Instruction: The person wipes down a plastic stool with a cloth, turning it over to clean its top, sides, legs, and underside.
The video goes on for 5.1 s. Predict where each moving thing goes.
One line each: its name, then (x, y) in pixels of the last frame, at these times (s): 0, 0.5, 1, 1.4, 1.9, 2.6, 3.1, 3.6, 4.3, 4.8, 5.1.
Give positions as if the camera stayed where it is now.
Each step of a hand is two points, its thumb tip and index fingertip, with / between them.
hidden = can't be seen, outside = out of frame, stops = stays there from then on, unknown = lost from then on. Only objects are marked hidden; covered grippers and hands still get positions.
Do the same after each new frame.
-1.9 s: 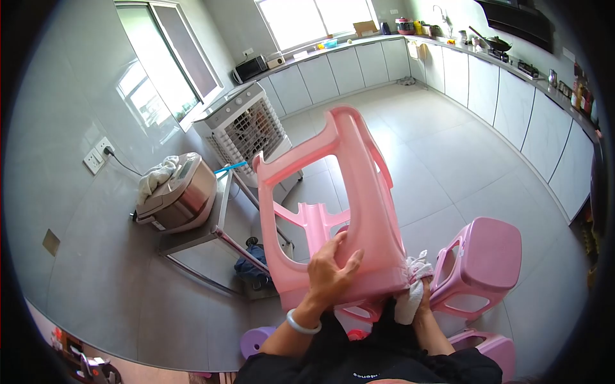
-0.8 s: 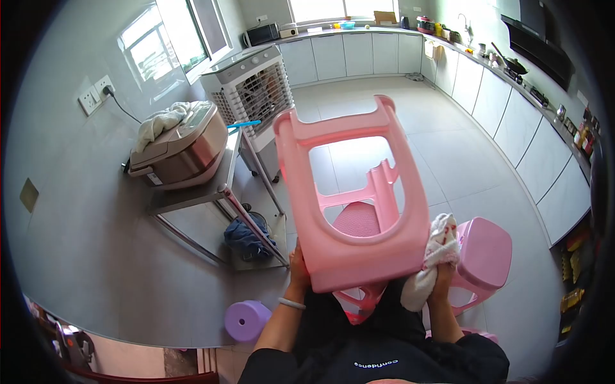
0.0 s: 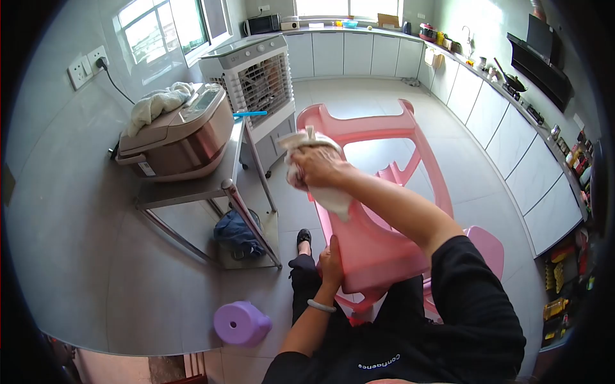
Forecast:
pink plastic stool: (375, 197) (369, 200) (373, 203) (377, 197) (375, 188) (374, 190) (388, 184) (407, 183) (409, 180) (397, 181) (396, 181)
white cloth with red print: (315, 168) (332, 129) (412, 123) (441, 184) (359, 239) (376, 226) (384, 219) (407, 178) (424, 142) (425, 152) (397, 198)
left hand: (331, 239)/(344, 250) (327, 243)/(344, 249) (326, 245)/(339, 242) (334, 243)/(347, 241) (340, 245)/(340, 238) (328, 249)/(334, 236) (340, 232)/(343, 220) (366, 132)/(352, 130) (447, 194)/(441, 183) (453, 240)/(457, 210) (451, 244)/(458, 216)
right hand: (301, 182)/(297, 163) (334, 126)/(332, 109) (405, 117)/(404, 105) (437, 194)/(436, 173) (366, 274)/(351, 255) (383, 247)/(370, 231) (387, 240)/(377, 221) (401, 184)/(407, 159) (422, 157)/(422, 137) (429, 145)/(425, 137) (415, 175)/(408, 170)

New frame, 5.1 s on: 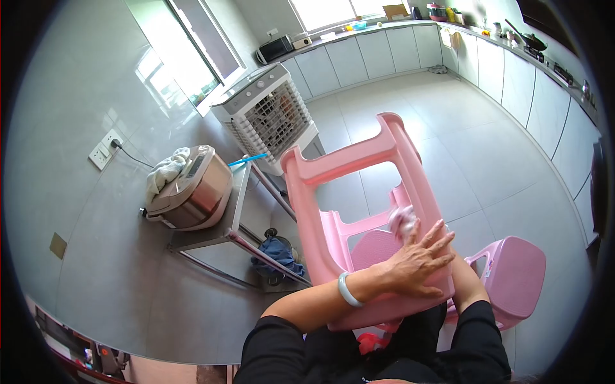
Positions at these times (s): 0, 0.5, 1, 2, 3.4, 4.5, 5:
pink plastic stool: (367, 223) (364, 222) (368, 220) (367, 223) (353, 231) (356, 228) (357, 227)
white cloth with red print: (404, 224) (444, 169) (431, 155) (458, 284) (410, 270) hidden (418, 270)
left hand: (436, 293)/(452, 256) (433, 294)/(451, 261) (433, 292)/(451, 259) (433, 294)/(451, 260) (392, 189)/(411, 202) (426, 235)/(418, 239) (426, 236)/(418, 239)
right hand: (423, 195)/(415, 190) (450, 162)/(442, 153) (427, 152)/(420, 148) (453, 286)/(446, 277) (429, 280)/(430, 252) unknown

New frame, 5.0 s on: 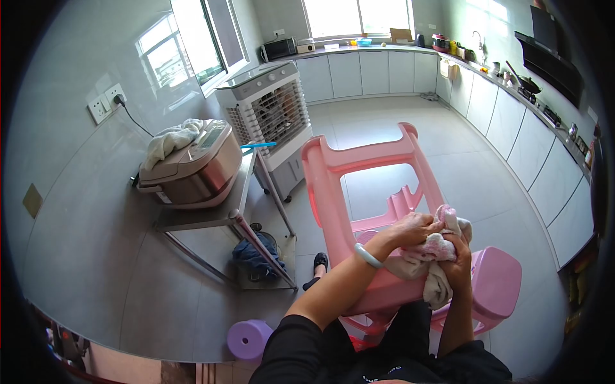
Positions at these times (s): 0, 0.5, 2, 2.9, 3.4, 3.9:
pink plastic stool: (379, 216) (372, 217) (359, 235) (380, 236) (383, 232) (377, 228)
white cloth with red print: (437, 252) (434, 251) (416, 265) (442, 272) (425, 297) (362, 323)
left hand: (442, 224)/(430, 230) (441, 225)/(432, 230) (340, 238)/(327, 238) (326, 248)/(345, 246) (333, 251)/(347, 245) (330, 252)/(342, 244)
right hand: (437, 257)/(442, 238) (439, 256)/(442, 238) (422, 277)/(424, 254) (428, 299)/(446, 280) (423, 284)/(415, 279) (389, 305)/(375, 302)

